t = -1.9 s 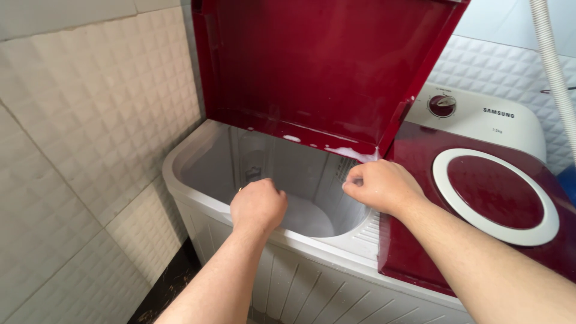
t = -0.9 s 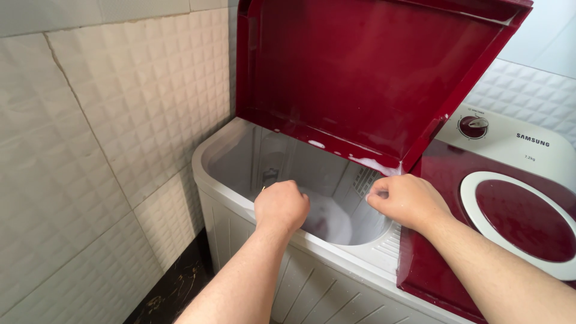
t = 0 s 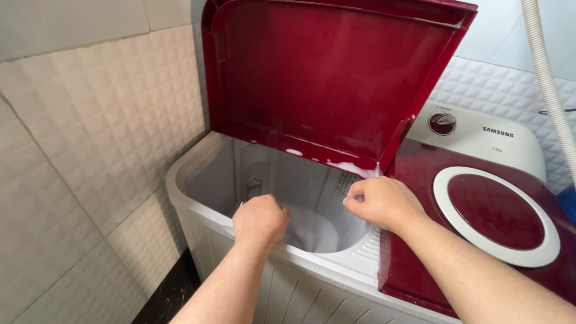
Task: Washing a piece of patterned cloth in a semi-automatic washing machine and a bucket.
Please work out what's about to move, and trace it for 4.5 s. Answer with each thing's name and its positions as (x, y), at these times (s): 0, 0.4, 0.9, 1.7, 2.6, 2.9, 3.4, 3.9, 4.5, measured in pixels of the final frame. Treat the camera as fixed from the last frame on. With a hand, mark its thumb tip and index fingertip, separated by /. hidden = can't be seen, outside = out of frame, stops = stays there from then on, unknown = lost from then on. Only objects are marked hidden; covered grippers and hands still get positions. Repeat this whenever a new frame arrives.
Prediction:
left hand: (282, 210)/(273, 217) (280, 211)/(266, 206) (280, 211)/(271, 212) stops

